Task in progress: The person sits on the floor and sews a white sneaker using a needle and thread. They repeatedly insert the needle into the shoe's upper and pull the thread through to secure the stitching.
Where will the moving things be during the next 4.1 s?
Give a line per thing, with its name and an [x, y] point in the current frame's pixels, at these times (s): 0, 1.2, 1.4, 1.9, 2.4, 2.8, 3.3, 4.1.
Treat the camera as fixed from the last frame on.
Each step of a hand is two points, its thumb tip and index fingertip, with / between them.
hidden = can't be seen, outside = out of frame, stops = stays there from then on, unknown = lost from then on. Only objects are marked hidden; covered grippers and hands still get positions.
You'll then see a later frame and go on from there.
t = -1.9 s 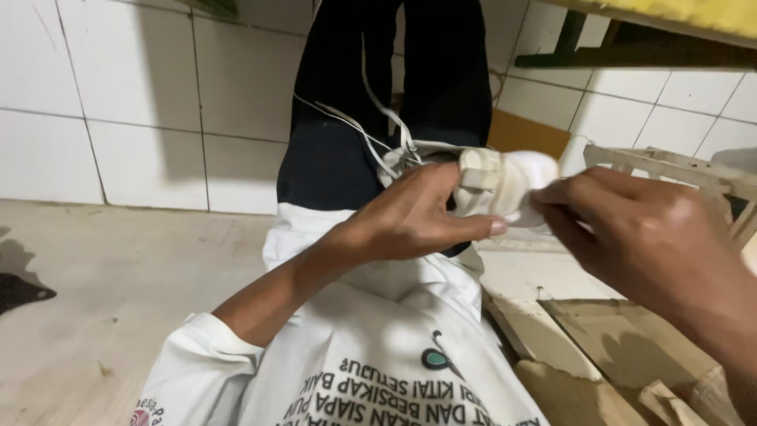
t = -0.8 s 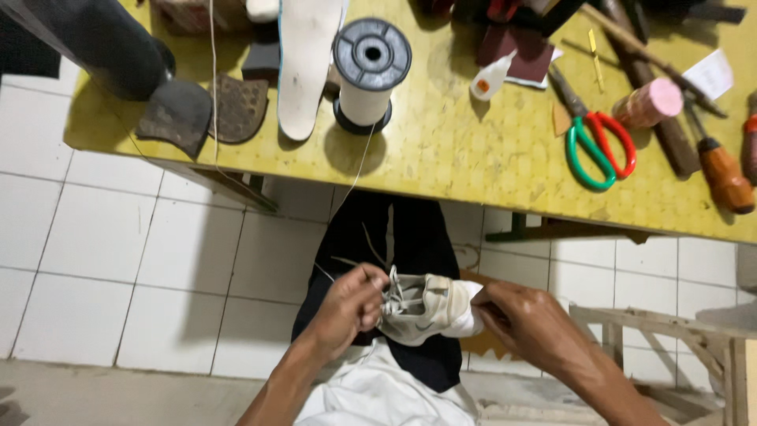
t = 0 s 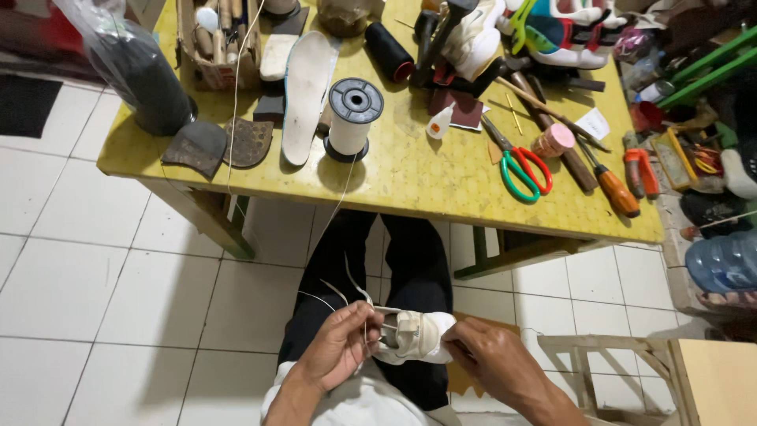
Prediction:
white sneaker: [410, 335] [405, 304] [395, 291] [398, 290] [409, 304] [413, 295] [418, 294] [412, 283]
white sewing thread: [365, 325] [315, 292] [303, 288] [304, 288] [325, 298] [329, 290] [332, 279] [335, 269]
left hand: [368, 309]/[372, 317] [421, 308]/[430, 300] [407, 292]/[415, 286] [416, 281]/[417, 279] [429, 323]/[426, 318] [438, 308]/[432, 309] [405, 285]/[401, 292] [436, 276]/[425, 288]
right hand: [450, 347]/[451, 343] [447, 313]/[444, 312] [437, 296]/[435, 297] [442, 300]/[451, 290] [446, 306]/[441, 302] [450, 301]/[450, 298] [452, 305]/[450, 295] [451, 303]/[437, 284]

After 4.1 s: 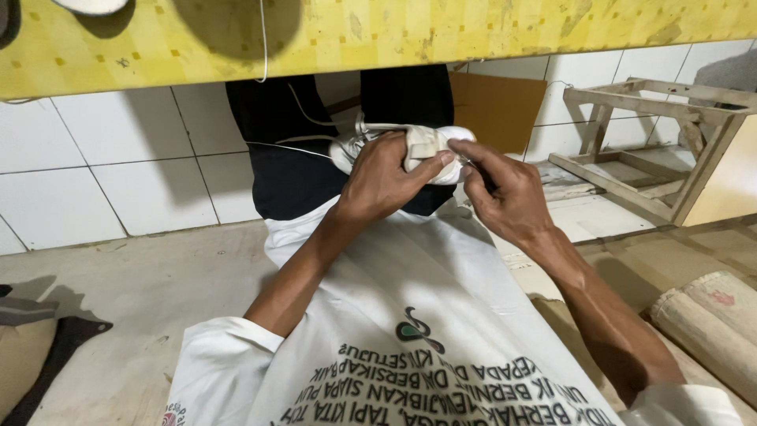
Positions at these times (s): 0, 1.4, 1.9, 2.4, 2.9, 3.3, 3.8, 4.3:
white sneaker: [414, 149] [382, 159] [263, 146] [303, 152] [339, 177] [325, 182] [343, 192] [359, 210]
stitching awl needle: hidden [485, 183] [428, 166] hidden hidden hidden [452, 210] [458, 180]
white sewing thread: [296, 149] [461, 172] [417, 154] [420, 154] [526, 153] [430, 159] [416, 201] [411, 190]
left hand: [451, 155]/[434, 156] [424, 195]/[401, 187] [366, 184]/[362, 207] [374, 195]/[344, 184] [366, 204]/[360, 190] [351, 206]/[343, 190] [362, 228]/[357, 204] [372, 239]/[365, 219]
right hand: [469, 171]/[452, 146] [462, 185]/[459, 187] [439, 167]/[434, 159] [444, 151]/[441, 147] [700, 146]/[703, 161] [669, 145]/[656, 167] [450, 193]/[434, 201] [418, 184]/[428, 177]

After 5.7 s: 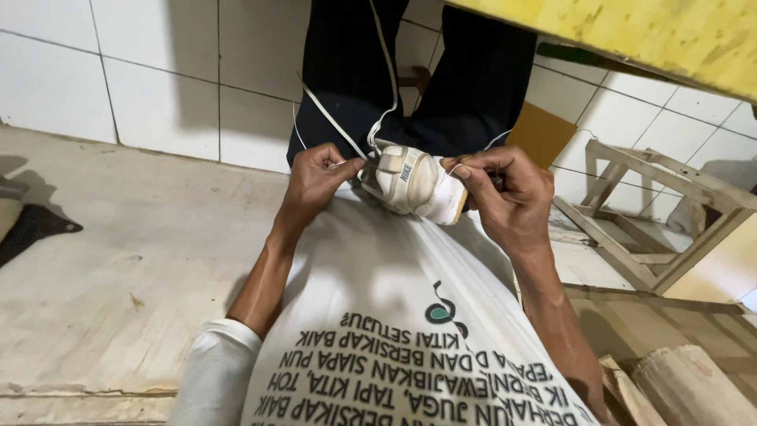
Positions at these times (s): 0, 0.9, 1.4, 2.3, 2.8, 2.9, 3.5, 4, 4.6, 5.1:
white sneaker: [409, 180] [470, 116] [462, 152] [455, 160] [457, 163] [458, 164] [467, 168] [469, 171] [467, 168] [460, 158]
stitching awl needle: [494, 181] [506, 190] [511, 194] [495, 188] [490, 189] [490, 188] [495, 193] [503, 198] hidden hidden
white sewing thread: [453, 169] [520, 166] [510, 190] [472, 193] [466, 193] [467, 193] [480, 196] [433, 160] stops
left hand: [363, 162]/[347, 172] [481, 159]/[485, 132] [471, 170]/[467, 169] [456, 179]/[457, 164] [458, 179]/[456, 170] [458, 181]/[458, 171] [465, 186]/[466, 180] [481, 197]/[486, 188] [477, 198]/[488, 189] [470, 198]/[477, 177]
right hand: [455, 165]/[465, 162] [534, 145]/[539, 152] [519, 176]/[526, 179] [492, 197]/[492, 177] [492, 195]/[488, 179] [492, 194]/[487, 179] [498, 200]/[498, 186] [508, 202]/[510, 204] [495, 191]/[498, 195] [495, 192]/[499, 192]

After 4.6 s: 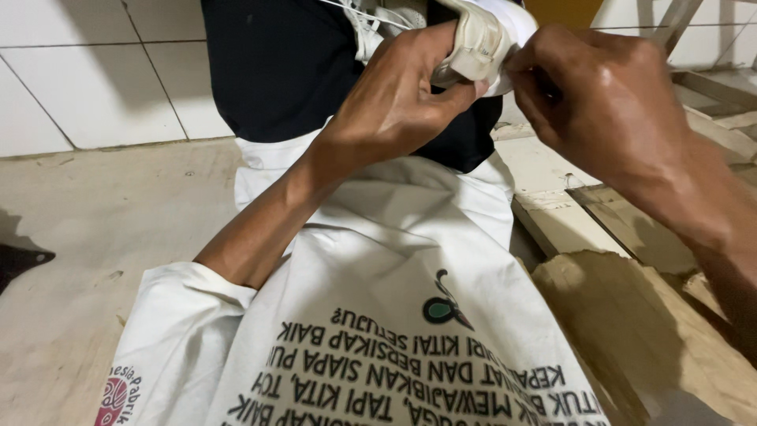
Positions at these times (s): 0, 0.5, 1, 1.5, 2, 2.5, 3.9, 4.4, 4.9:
white sneaker: [461, 35] [447, 21] [442, 13] [458, 7] [466, 8] [469, 8] [461, 8] [453, 13] [453, 14]
stitching awl needle: hidden hidden [547, 61] [552, 56] [562, 56] [566, 52] [554, 49] [540, 51] [554, 55]
white sewing thread: [361, 13] [361, 13] [392, 27] [383, 59] [274, 21] [272, 21] [269, 20] [266, 3] [264, 13]
left hand: [485, 80]/[503, 57] [474, 85]/[480, 44] [383, 26]/[356, 24] [410, 6]/[423, 13] [452, 44]/[452, 62] [470, 41]/[492, 53] [461, 54]/[473, 58] [419, 47]/[420, 47] [430, 51]/[435, 50]
right hand: [518, 63]/[524, 69] [517, 65]/[524, 62] [528, 69]/[549, 53] [525, 69]/[547, 47] [533, 72]/[555, 11] [532, 69]/[556, 11] [525, 61]/[545, 5] [511, 66]/outside [516, 66]/outside

